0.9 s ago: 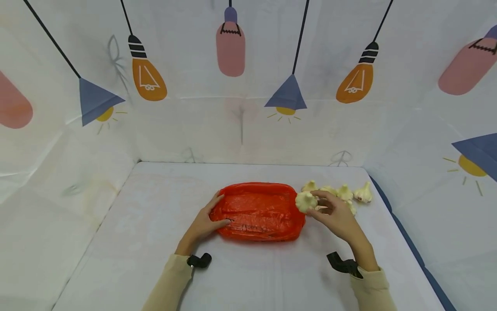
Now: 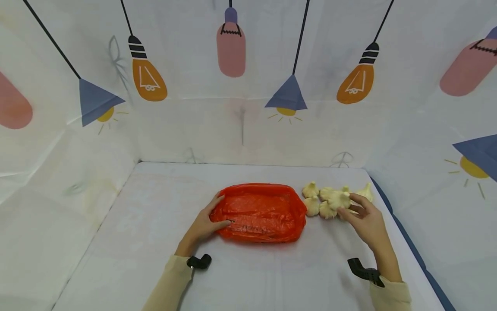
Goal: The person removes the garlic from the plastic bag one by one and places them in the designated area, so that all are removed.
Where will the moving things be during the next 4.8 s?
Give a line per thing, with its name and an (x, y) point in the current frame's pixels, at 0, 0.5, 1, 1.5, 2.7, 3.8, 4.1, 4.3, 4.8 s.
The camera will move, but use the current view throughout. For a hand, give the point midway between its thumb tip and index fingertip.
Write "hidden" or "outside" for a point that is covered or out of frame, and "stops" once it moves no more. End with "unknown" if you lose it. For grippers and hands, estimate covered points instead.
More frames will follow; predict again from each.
white garlic bulb: (339, 200) (347, 204) (353, 207) (362, 202) (369, 206) (368, 213) stops
right hand: (347, 203) (354, 208) (362, 209) (370, 208) (378, 210) stops

